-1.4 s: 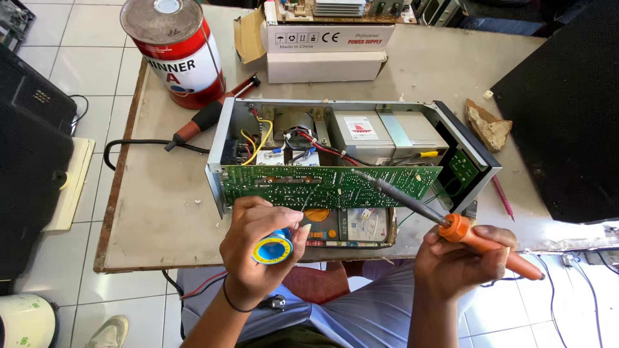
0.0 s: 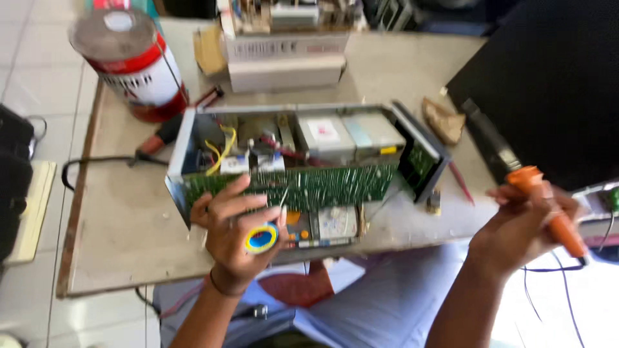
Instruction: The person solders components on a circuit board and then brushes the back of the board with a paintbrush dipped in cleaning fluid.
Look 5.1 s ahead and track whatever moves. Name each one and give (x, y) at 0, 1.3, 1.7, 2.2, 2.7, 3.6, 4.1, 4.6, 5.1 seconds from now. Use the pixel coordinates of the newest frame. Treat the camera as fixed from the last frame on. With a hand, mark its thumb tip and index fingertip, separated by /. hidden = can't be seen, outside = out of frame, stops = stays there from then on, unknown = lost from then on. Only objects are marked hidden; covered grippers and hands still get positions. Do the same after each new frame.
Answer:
orange-handled soldering iron: (523, 178) (396, 221) (394, 226) (393, 228) (400, 230) (411, 229) (420, 228) (425, 237) (409, 222)
blue and yellow solder wire spool: (261, 238) (272, 232) (272, 233) (274, 231) (271, 230) (263, 237) (263, 235) (265, 234) (272, 232)
left hand: (281, 212)/(275, 215) (290, 203)/(281, 208) (291, 202)/(282, 208) (294, 201)/(284, 207) (293, 201)/(282, 204) (283, 205)/(273, 211) (286, 206)/(273, 208) (286, 205)/(274, 209) (292, 204)/(283, 206)
right hand: (541, 187)/(546, 197) (414, 227)/(414, 222) (412, 235)/(415, 231) (408, 239)/(414, 233) (417, 239)/(421, 234) (434, 231)/(431, 227) (438, 232)/(511, 272) (419, 237)/(442, 246) (428, 227)/(431, 223)

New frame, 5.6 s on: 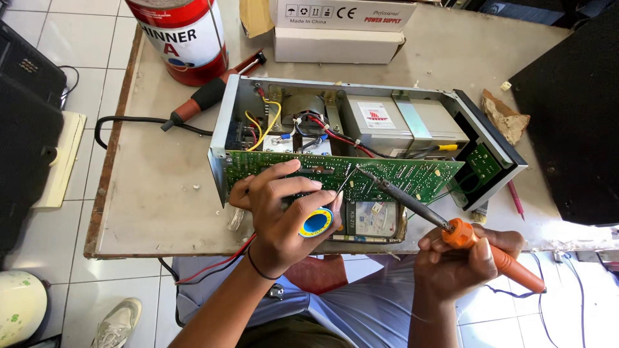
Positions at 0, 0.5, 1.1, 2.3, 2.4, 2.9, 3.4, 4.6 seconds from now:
orange-handled soldering iron: (457, 233) (456, 233) (461, 235) (457, 238) (457, 238) (459, 242) (457, 245) (461, 250)
right hand: (480, 238)/(482, 239) (478, 238)/(480, 237) (487, 243)/(484, 242) (483, 244)/(485, 244) (484, 247)/(486, 242) (488, 249)/(548, 286) (483, 253)/(487, 251) (485, 261)/(497, 263)

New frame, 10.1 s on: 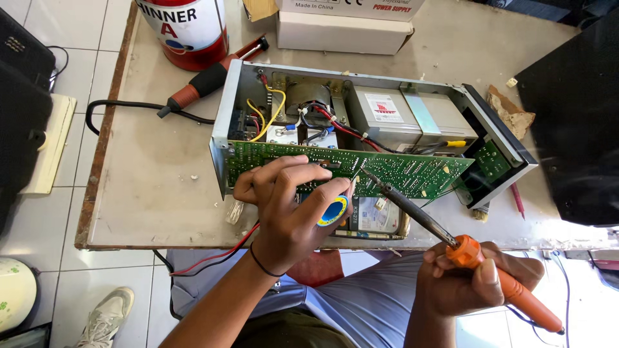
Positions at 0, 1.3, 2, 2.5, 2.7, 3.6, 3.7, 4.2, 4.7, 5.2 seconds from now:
orange-handled soldering iron: (462, 250) (464, 248) (465, 248) (497, 240) (480, 238) (466, 235) (467, 236) (468, 229) (469, 234) (476, 241)
blue and yellow solder wire spool: (331, 209) (332, 208) (334, 207) (285, 250) (193, 228) (173, 188) stops
left hand: (348, 186)/(345, 184) (350, 189)/(345, 184) (347, 185)/(347, 185) (307, 203)/(293, 223) (236, 207)/(187, 205) (192, 188)/(164, 176) stops
right hand: (486, 263)/(499, 262) (490, 259)/(496, 261) (492, 259)/(495, 257) (526, 248)/(515, 258) (507, 250)/(503, 249) (489, 249)/(494, 249) (492, 246)/(494, 248) (493, 238)/(490, 244) (494, 243)/(491, 246) (501, 247)/(498, 252)

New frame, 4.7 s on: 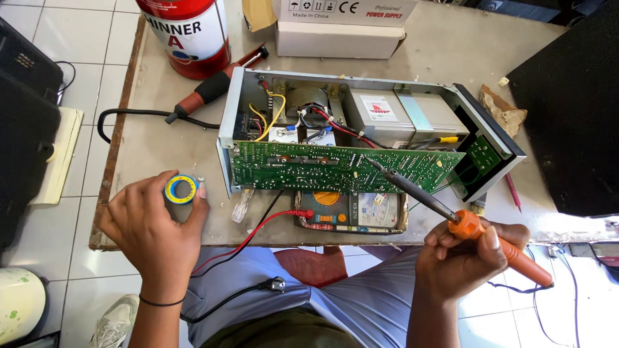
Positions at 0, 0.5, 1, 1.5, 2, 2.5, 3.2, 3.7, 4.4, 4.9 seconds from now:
orange-handled soldering iron: (463, 223) (470, 230) (540, 239) outside (530, 206) (464, 223) (457, 213) (455, 213) (465, 210) (462, 209)
blue and yellow solder wire spool: (181, 189) (180, 189) (179, 190) (176, 188) (130, 232) (193, 201) (180, 173) stops
left hand: (199, 189)/(174, 178) (199, 188)/(174, 178) (198, 190)/(172, 179) (194, 188)/(168, 175) (160, 225)/(128, 211) (225, 195)/(198, 185) (190, 184)/(162, 148) (204, 234)/(218, 206) (201, 225)/(206, 191) (202, 200)/(202, 189)
right hand: (487, 230)/(484, 234) (493, 234)/(492, 239) (573, 256)/(613, 263) outside (556, 220)/(561, 218) (477, 249)/(484, 228) (476, 232)/(474, 216) (477, 229)/(471, 216) (486, 229)/(480, 214) (486, 226)/(478, 211)

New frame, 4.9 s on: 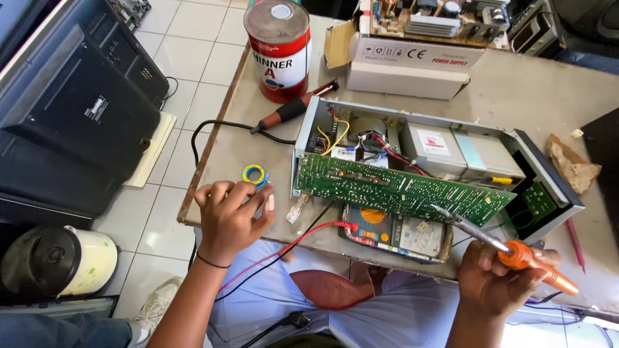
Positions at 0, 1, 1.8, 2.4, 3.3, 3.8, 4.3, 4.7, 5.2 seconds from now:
orange-handled soldering iron: (514, 254) (513, 252) (511, 253) (513, 253) (512, 252) (513, 253) (525, 287) outside outside
left hand: (271, 199)/(271, 190) (265, 188)/(258, 187) (261, 185)/(262, 184) (261, 183)/(262, 184) (267, 186)/(263, 185) (265, 183)/(263, 184) (264, 182)/(259, 183) (264, 186)/(262, 187) (258, 178)/(254, 182)
right hand: (538, 276)/(532, 260) (543, 271)/(531, 260) (544, 276)/(536, 257) (547, 276)/(538, 260) (543, 266)/(532, 260) (543, 265)/(533, 260) (553, 307)/(564, 308) outside outside

